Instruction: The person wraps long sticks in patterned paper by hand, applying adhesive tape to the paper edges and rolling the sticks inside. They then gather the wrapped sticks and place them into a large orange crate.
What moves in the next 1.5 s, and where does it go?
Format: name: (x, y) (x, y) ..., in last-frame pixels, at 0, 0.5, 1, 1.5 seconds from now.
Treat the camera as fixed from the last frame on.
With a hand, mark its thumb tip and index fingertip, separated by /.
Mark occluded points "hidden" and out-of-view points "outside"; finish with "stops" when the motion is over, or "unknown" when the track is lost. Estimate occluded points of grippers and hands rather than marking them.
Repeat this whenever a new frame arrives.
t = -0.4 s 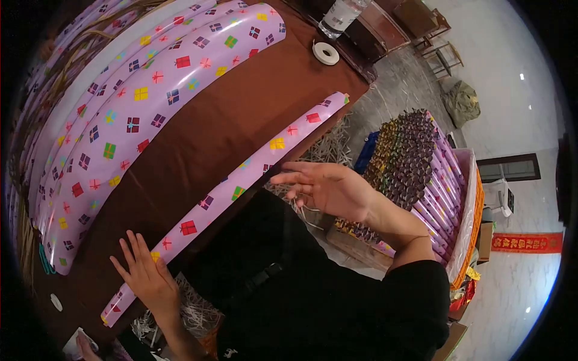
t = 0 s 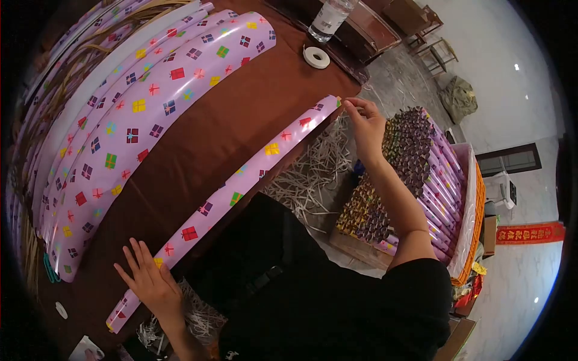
stick rolled in purple gift-patterned paper: (226, 194) (225, 194) (217, 201) (214, 203)
right hand: (347, 103)/(347, 101) (338, 101)/(337, 106) (334, 96)/(331, 102) (337, 98)/(345, 97)

